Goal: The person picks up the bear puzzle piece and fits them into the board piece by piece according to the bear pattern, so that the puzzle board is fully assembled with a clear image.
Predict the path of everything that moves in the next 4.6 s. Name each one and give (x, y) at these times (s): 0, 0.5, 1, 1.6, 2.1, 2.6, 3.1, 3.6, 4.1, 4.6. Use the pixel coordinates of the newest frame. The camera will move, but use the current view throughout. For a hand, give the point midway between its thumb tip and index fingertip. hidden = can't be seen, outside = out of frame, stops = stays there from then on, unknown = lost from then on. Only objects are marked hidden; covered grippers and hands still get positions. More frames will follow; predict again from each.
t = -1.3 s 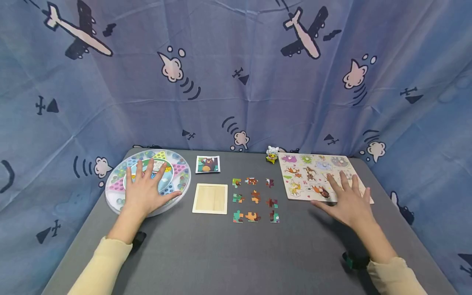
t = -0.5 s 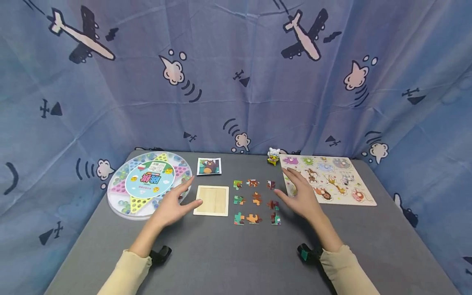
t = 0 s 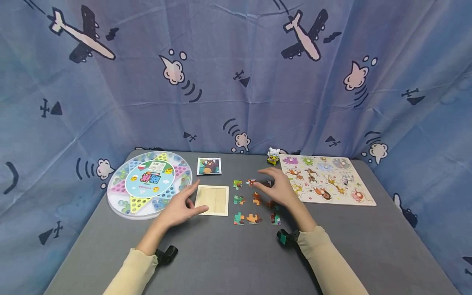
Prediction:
light green corner puzzle piece: (237, 184) (237, 184) (237, 184) (238, 183) (237, 183) (237, 181) (232, 178) (216, 182) (206, 190) (204, 191)
right hand: (264, 178) (252, 176) (246, 181) (246, 183) (246, 182) (246, 180) (241, 178) (226, 183) (215, 189) (213, 190)

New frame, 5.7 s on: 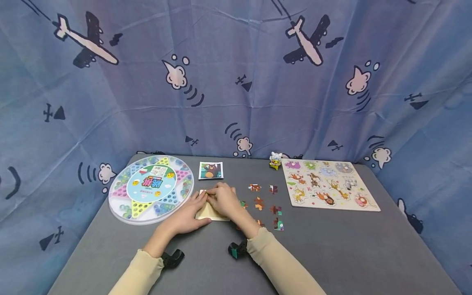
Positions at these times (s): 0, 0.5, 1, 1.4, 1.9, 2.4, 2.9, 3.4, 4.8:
right hand: (214, 194) (220, 191) (248, 182) (265, 181) (267, 185) (266, 188) (265, 188) (264, 189) (257, 185)

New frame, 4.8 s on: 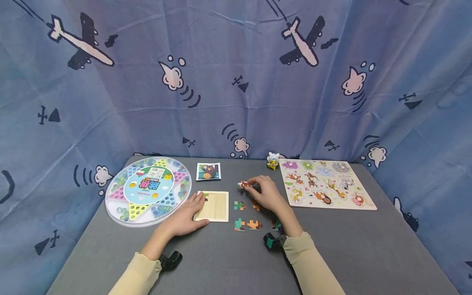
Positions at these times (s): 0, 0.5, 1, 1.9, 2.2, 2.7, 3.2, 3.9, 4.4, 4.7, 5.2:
brown bear-head puzzle piece: (244, 185) (232, 187) (215, 194) (212, 198) stops
right hand: (254, 185) (243, 188) (224, 193) (222, 197) stops

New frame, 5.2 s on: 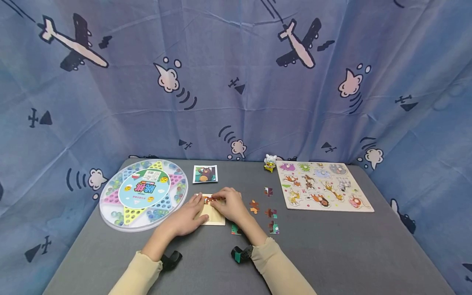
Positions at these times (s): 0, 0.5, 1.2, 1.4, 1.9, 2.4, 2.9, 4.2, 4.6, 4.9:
right hand: (219, 199) (218, 199) (218, 199) (220, 198) (246, 185) (280, 183) (279, 190) stops

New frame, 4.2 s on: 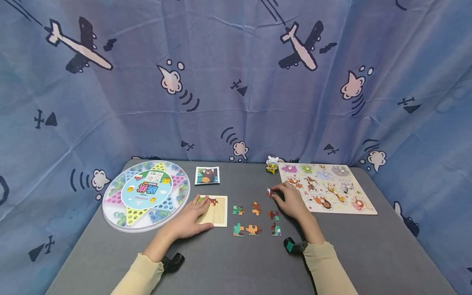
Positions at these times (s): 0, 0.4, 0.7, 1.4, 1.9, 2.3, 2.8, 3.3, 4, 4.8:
dark brown and white corner puzzle piece: (271, 193) (271, 192) (270, 191) (261, 190) (238, 187) (224, 194) (222, 200) stops
right hand: (280, 192) (280, 191) (280, 190) (270, 189) (248, 187) (233, 193) (231, 199) stops

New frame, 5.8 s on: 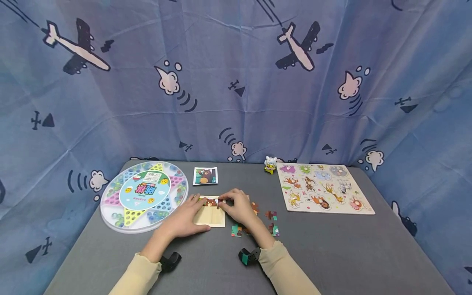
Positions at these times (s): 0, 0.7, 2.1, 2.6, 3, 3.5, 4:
right hand: (227, 201) (227, 201) (248, 209) (245, 211) (247, 210) (247, 206) (245, 203)

